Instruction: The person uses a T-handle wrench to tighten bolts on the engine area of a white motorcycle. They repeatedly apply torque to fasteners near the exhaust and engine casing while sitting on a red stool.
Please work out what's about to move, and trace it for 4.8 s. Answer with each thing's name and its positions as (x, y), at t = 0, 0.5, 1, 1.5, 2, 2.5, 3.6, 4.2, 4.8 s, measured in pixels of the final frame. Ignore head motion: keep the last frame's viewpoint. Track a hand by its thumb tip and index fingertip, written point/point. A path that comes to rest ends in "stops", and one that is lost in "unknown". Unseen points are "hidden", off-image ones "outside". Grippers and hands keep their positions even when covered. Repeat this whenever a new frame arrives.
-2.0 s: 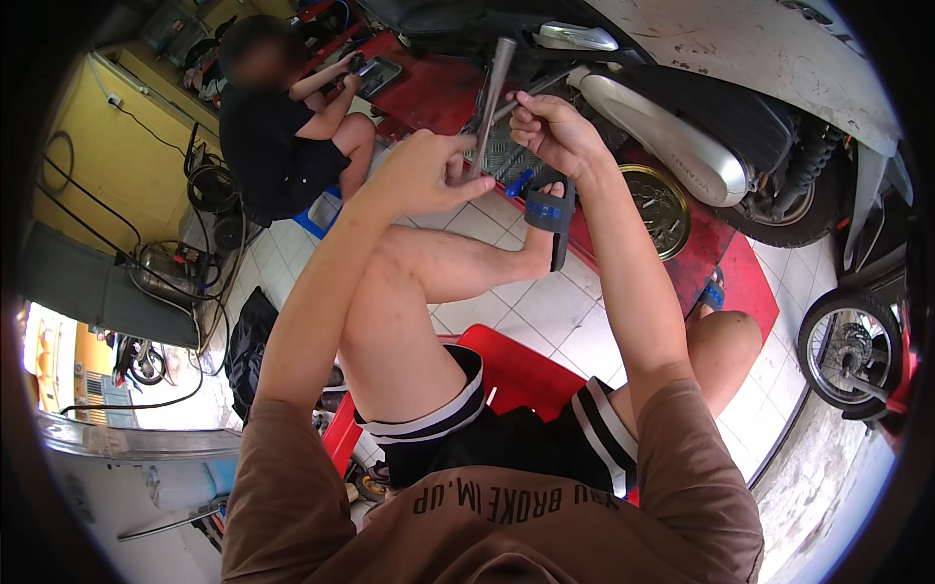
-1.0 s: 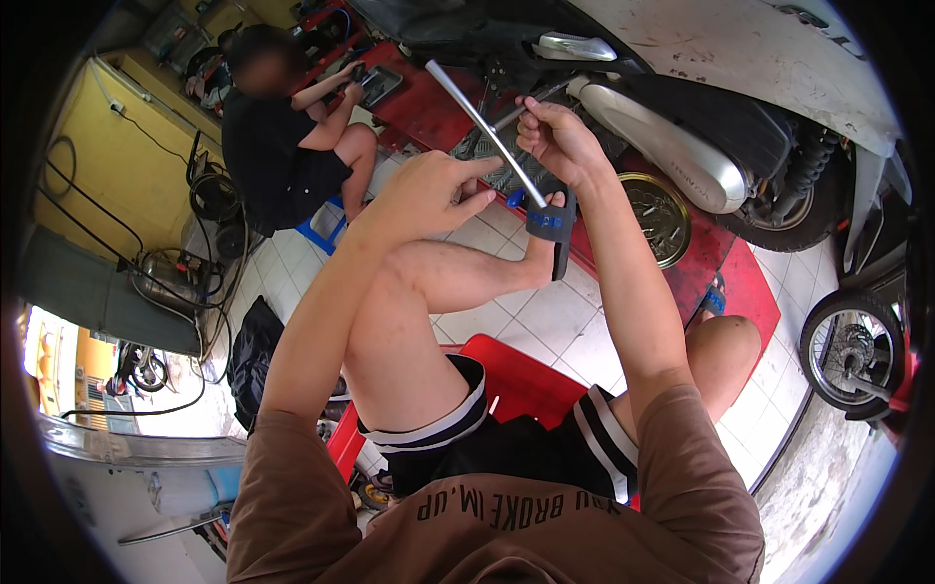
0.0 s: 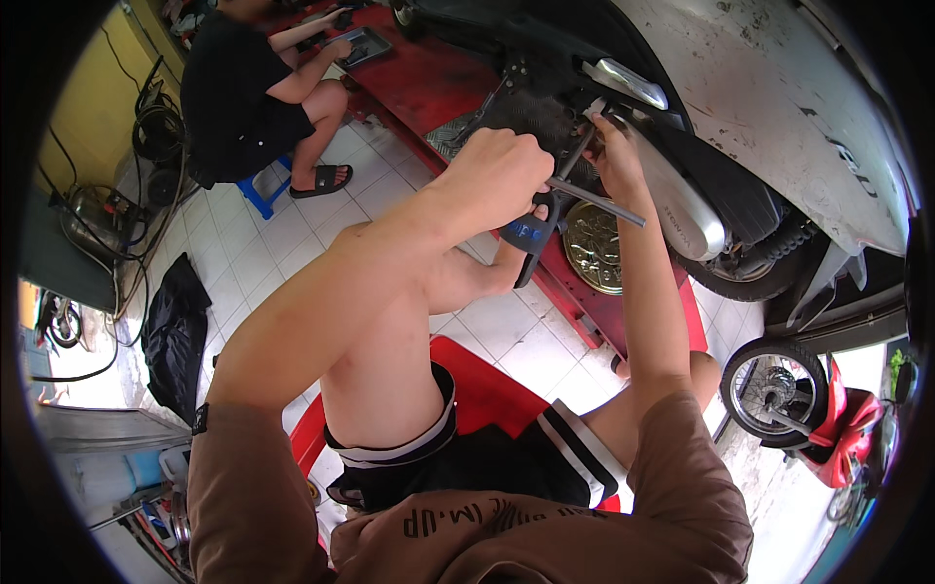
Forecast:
metal T-handle wrench: (567, 166) (564, 179) (565, 290) (599, 193) (672, 245) (643, 259) hidden (563, 128) (529, 174)
left hand: (530, 185)/(521, 180) (514, 191)/(517, 188) (533, 256)/(539, 255) (593, 258)/(604, 247) (594, 248)/(607, 236) (576, 237)/(586, 223) (503, 226)/(497, 215) (534, 150)/(532, 149) (504, 159)/(497, 173)
right hand: (595, 114)/(593, 118) (590, 101)/(595, 103) (568, 222)/(568, 221) (588, 248)/(586, 244) (597, 272)/(593, 265) (611, 229)/(602, 218) (521, 173)/(510, 174) (578, 134)/(575, 132) (557, 145)/(558, 141)

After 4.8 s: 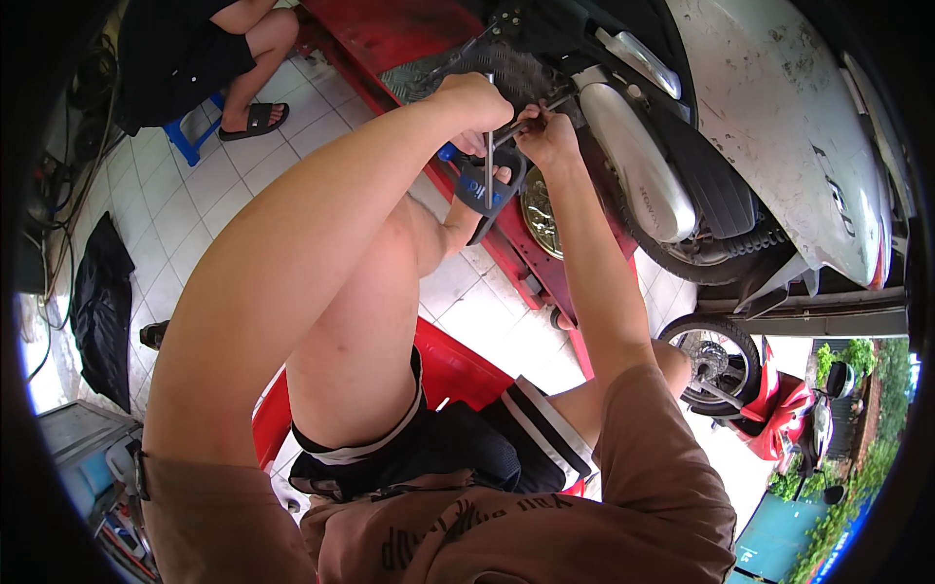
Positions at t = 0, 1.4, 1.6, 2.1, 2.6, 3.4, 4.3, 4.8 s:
metal T-handle wrench: (510, 133) (509, 164) (508, 159) (483, 127) (490, 132) (506, 122) (470, 120) (479, 98)
left hand: (495, 115)/(482, 128) (480, 160)/(494, 185) (480, 178)/(482, 196) (458, 160)/(471, 147) (462, 167)/(474, 154) (477, 153)/(481, 139) (430, 99)/(416, 85) (429, 136)/(421, 98)
right hand: (539, 105)/(541, 102) (554, 117)/(546, 112) (551, 116)/(542, 113) (532, 96)/(533, 90) (535, 98)/(536, 90) (547, 91)/(548, 83) (486, 104)/(475, 110) (489, 88)/(477, 92)

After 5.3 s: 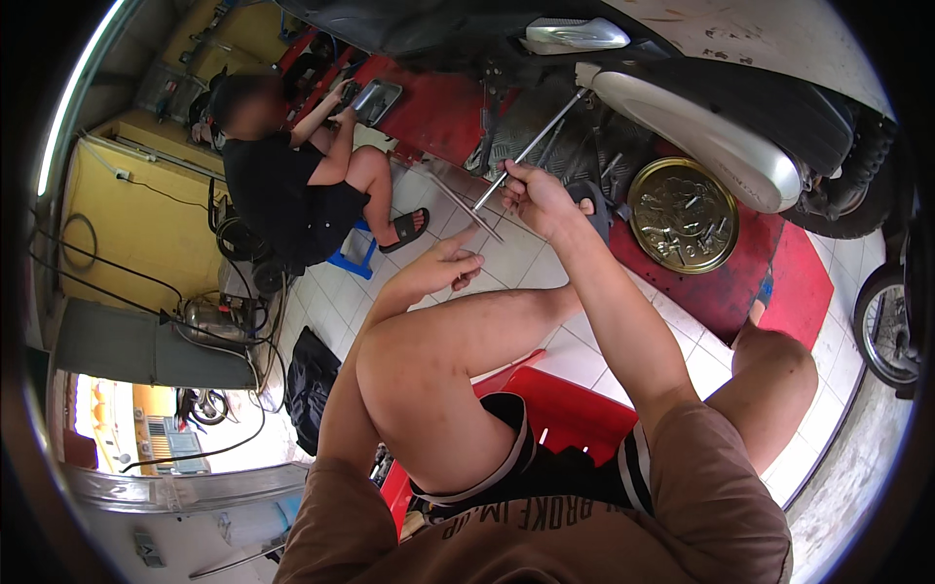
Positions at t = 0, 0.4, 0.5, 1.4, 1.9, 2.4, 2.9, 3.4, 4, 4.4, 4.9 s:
metal T-handle wrench: (503, 177) (516, 184) (517, 182) (509, 183) (520, 187) (522, 194) (517, 194) (516, 181) (517, 185) (516, 196) (502, 178)
left hand: (480, 266)/(477, 222) (492, 254)/(501, 231) (489, 242)/(504, 222) (472, 212)/(505, 234) (472, 216)/(490, 211) (497, 235)/(517, 237) (499, 240)/(510, 232) (477, 222)/(499, 215) (478, 230)/(500, 221) (476, 227)/(507, 225) (453, 222)/(460, 191)
right hand: (507, 161)/(499, 167) (526, 156)/(513, 166) (527, 154)/(514, 166) (506, 174)/(500, 185) (516, 174)/(513, 189) (534, 164)/(527, 175) (533, 165)/(522, 169) (505, 180)/(504, 190) (519, 168)/(512, 179) (528, 161)/(520, 169) (519, 155)/(510, 161)

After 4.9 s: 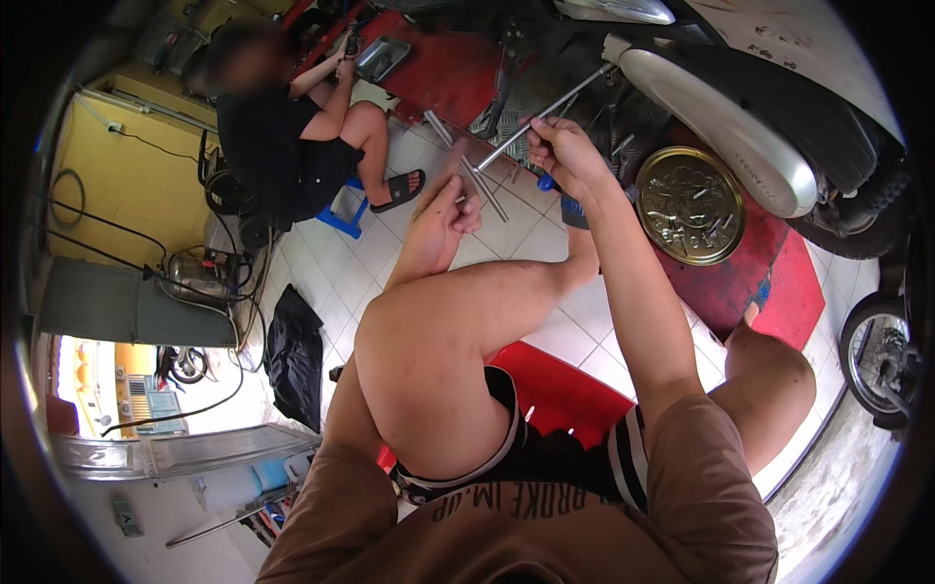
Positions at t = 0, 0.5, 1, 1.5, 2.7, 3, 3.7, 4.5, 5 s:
metal T-handle wrench: (511, 142) (542, 164) (529, 163) (525, 153) (542, 153) (540, 159) (566, 177) (641, 227) (708, 362)
left hand: (457, 182)/(465, 151) (504, 211)/(526, 219) (480, 178)/(507, 169) (500, 201)/(504, 176) (504, 226)/(523, 200) (501, 202)/(527, 209) (521, 221)/(527, 237) (601, 232)/(584, 233) (670, 462)/(659, 430)
right hand: (531, 121)/(521, 126) (559, 120)/(552, 131) (527, 140)/(521, 155) (538, 130)/(527, 135) (568, 110)/(559, 115) (572, 109)/(562, 116) (621, 79)/(611, 78) (694, 199)/(685, 194) (741, 262)/(728, 253)

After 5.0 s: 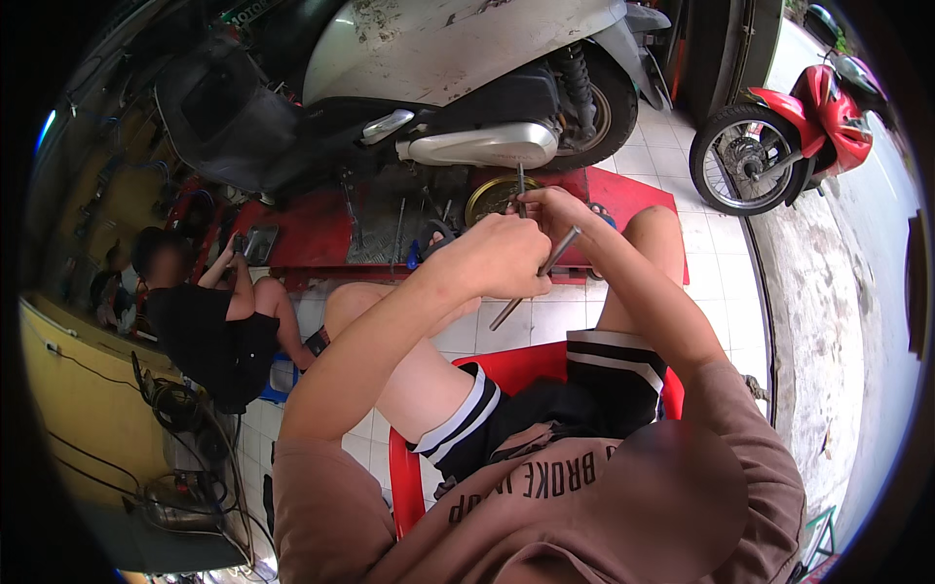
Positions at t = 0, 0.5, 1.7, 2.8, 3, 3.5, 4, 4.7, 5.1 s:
metal T-handle wrench: (532, 241) (515, 236) (540, 225) (538, 239) (540, 241) (537, 253) (532, 243) (511, 230) (487, 237)
left hand: (538, 277)/(514, 269) (527, 279)/(511, 280) (545, 257)/(523, 260) (529, 253)/(510, 256) (526, 241)/(505, 237) (526, 274)/(514, 271) (527, 288)/(512, 283) (503, 266)/(496, 265) (486, 271)/(476, 266)
right hand: (522, 195)/(513, 198) (505, 238)/(498, 239) (531, 216)/(523, 226) (529, 224)/(523, 231) (533, 222)/(529, 229) (525, 231)/(521, 240) (510, 234)/(517, 243) (491, 229)/(496, 224) (485, 238)/(489, 233)

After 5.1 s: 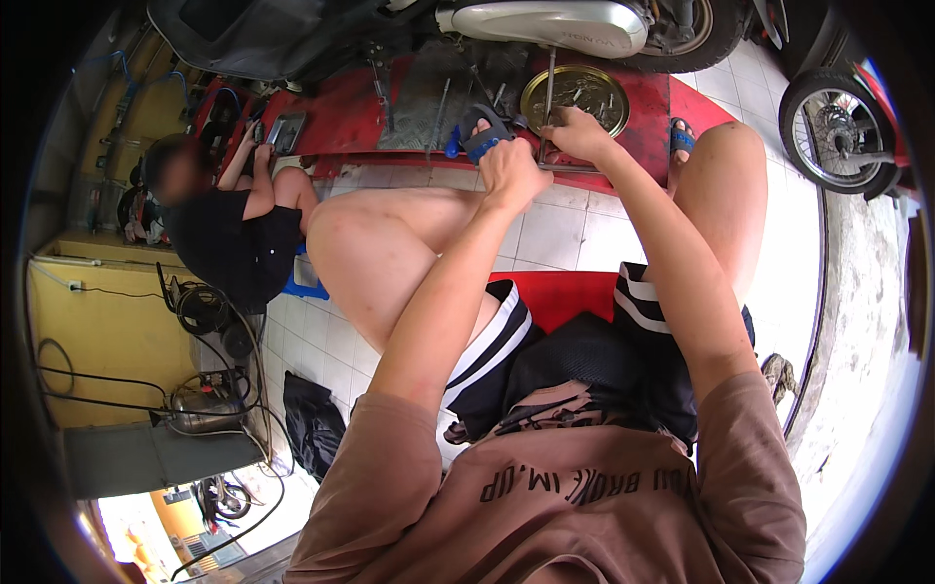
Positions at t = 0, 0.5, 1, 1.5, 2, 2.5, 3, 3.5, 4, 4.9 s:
metal T-handle wrench: (545, 131) (510, 115) (533, 119) (522, 126) (524, 134) (526, 131) (530, 126) (524, 128) (528, 128) (517, 119)
left hand: (540, 172)/(528, 165) (514, 119)/(525, 147) (517, 122)/(546, 158) (519, 158)/(469, 117) (542, 180)/(497, 143) (545, 172)/(499, 148) (547, 176)/(531, 177) (515, 153)/(480, 133) (524, 165)/(502, 158) (528, 148)/(490, 120)
right hand: (542, 131)/(547, 127) (571, 87)/(566, 120) (534, 132)/(530, 142) (520, 128)/(521, 132) (515, 127)/(517, 134) (515, 123)/(515, 133) (525, 133)/(527, 134) (529, 126)/(527, 126) (530, 124)/(526, 126) (522, 118)/(518, 119)

